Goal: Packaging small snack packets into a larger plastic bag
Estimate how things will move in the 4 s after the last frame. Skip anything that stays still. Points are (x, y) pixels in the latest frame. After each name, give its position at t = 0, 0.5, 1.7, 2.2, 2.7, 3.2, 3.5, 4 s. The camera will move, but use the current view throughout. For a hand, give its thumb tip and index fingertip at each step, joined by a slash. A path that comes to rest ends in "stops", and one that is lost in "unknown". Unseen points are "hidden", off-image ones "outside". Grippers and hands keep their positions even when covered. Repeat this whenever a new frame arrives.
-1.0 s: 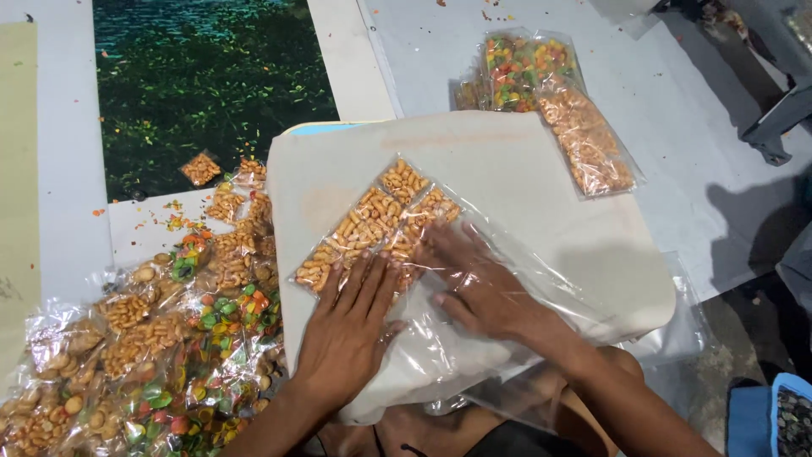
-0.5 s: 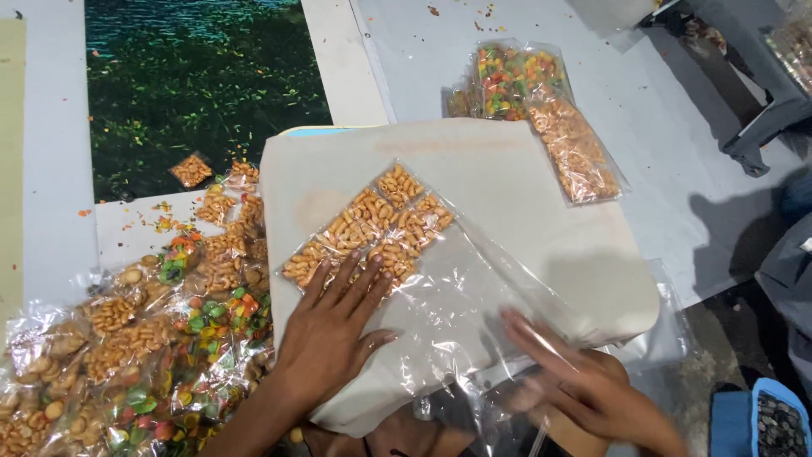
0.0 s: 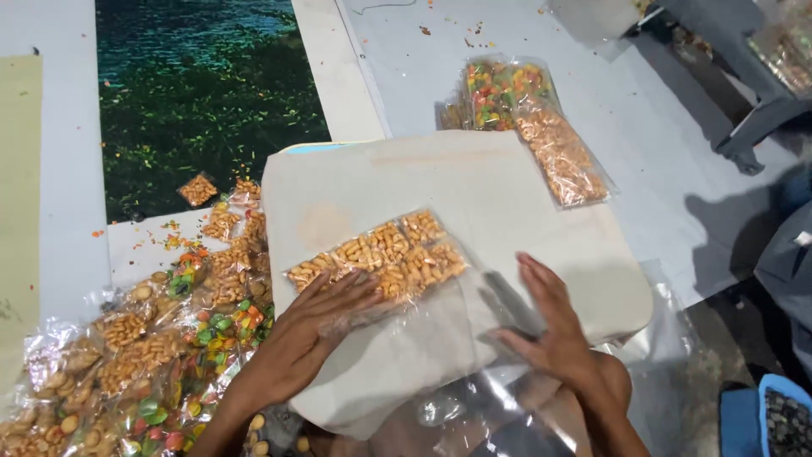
clear plastic bag of orange snack packets: (378, 263) (381, 278) (398, 280) (423, 213) (417, 261) (417, 267) (426, 287) (472, 285)
left hand: (349, 327)/(386, 297) (338, 339)/(344, 325) (344, 270)/(316, 231) (355, 240)/(350, 228) (371, 319)/(368, 314) (357, 273)/(342, 234) (363, 281)/(362, 239) (377, 257)/(380, 253)
right hand: (495, 333)/(524, 268) (468, 328)/(456, 316) (458, 262)/(469, 222) (488, 233)/(498, 216) (494, 302)/(487, 308) (478, 275)/(490, 226) (497, 302)/(490, 275) (545, 309)/(512, 275)

